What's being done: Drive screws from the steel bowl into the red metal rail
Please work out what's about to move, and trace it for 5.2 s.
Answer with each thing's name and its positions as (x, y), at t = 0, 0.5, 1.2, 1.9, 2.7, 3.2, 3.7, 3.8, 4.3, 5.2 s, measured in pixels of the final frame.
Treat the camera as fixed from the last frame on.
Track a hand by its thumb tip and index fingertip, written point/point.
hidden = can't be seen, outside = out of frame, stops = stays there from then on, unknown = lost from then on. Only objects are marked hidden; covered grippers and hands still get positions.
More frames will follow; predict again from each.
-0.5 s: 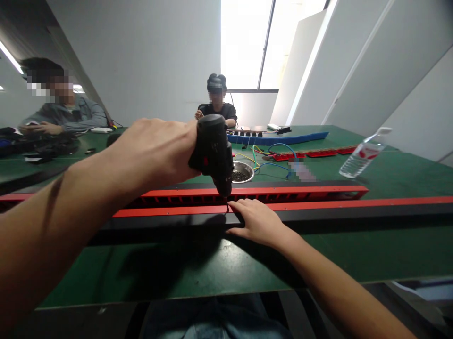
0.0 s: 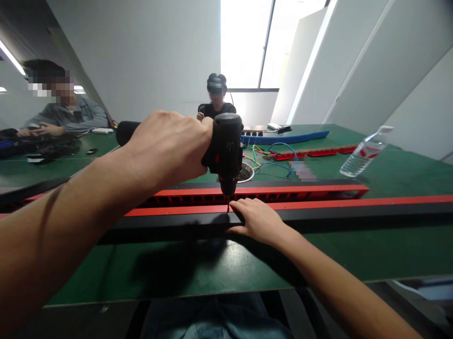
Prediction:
black cordless drill: hidden (196, 166) (185, 188) (174, 182) (175, 183) (177, 185) (179, 187) stops
long red and black metal rail: (220, 218) (238, 217) stops
small dark screw: hidden hidden hidden hidden (239, 165) (244, 177) (250, 173) stops
right hand: (227, 232)/(229, 208) (252, 232)/(248, 207) (262, 182)/(262, 199) (230, 178)/(234, 178) (236, 166)/(238, 171) (247, 179)/(248, 176) (252, 174)/(254, 172) (252, 173)/(254, 172) (251, 174)/(251, 175) (250, 174)/(253, 175)

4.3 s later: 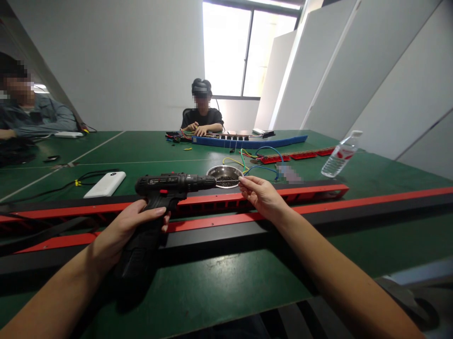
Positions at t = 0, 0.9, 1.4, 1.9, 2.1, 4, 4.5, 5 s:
right hand: (241, 179)/(242, 180) (241, 179)/(243, 180) (240, 179)/(241, 182) (239, 179)/(240, 187) (239, 178)/(240, 186) (238, 181)/(242, 189) stops

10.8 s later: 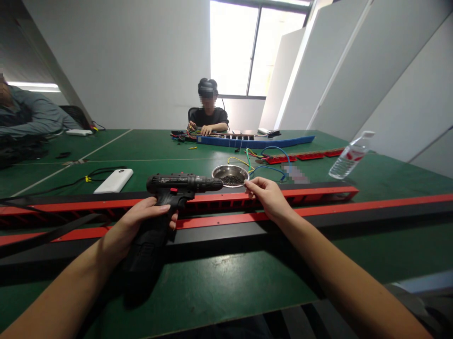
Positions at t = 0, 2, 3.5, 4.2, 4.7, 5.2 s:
black cordless drill: (169, 197) (169, 197) (162, 192) (134, 176) (160, 163) (187, 152)
small dark screw: (245, 184) (245, 184) (244, 181) (219, 219) (218, 221) (219, 224)
left hand: (172, 207)/(174, 208) (173, 207)/(174, 207) (172, 210)/(170, 203) (117, 209)/(136, 176) (122, 176)/(157, 154) (185, 176)/(176, 155)
right hand: (244, 181)/(248, 189) (244, 182)/(247, 190) (245, 181)/(247, 187) (227, 227)/(219, 223) (226, 234)/(218, 226) (222, 250)/(217, 226)

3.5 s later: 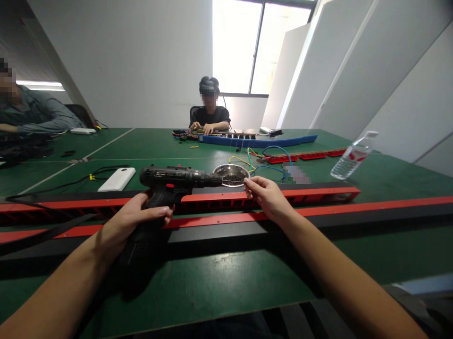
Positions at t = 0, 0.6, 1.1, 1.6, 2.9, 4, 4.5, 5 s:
black cordless drill: (164, 191) (136, 176) (162, 163) (188, 153) hidden (174, 195) (170, 192) (167, 191)
long red and black metal rail: (237, 227) (237, 227) (237, 227) (237, 227) (267, 224) (261, 222) stops
small dark screw: (245, 181) (219, 218) (218, 221) (219, 223) hidden hidden hidden hidden
left hand: (173, 209)/(171, 202) (121, 208)/(139, 176) (125, 176)/(159, 154) (186, 176)/(178, 155) unknown
right hand: (245, 181)/(248, 187) (227, 226)/(219, 223) (226, 233)/(218, 225) (222, 249)/(218, 225) (264, 242)/(250, 213) (250, 165)/(255, 182) (236, 162)/(244, 173) unknown

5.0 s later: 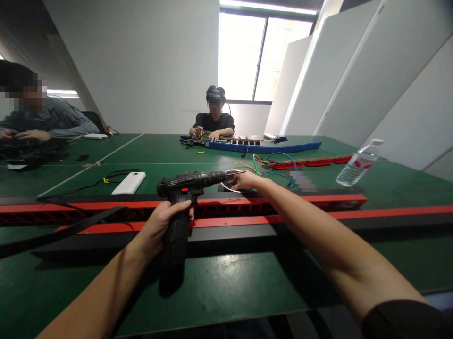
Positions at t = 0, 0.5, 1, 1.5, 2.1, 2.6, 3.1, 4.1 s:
small dark screw: hidden hidden (245, 176) (254, 182) stops

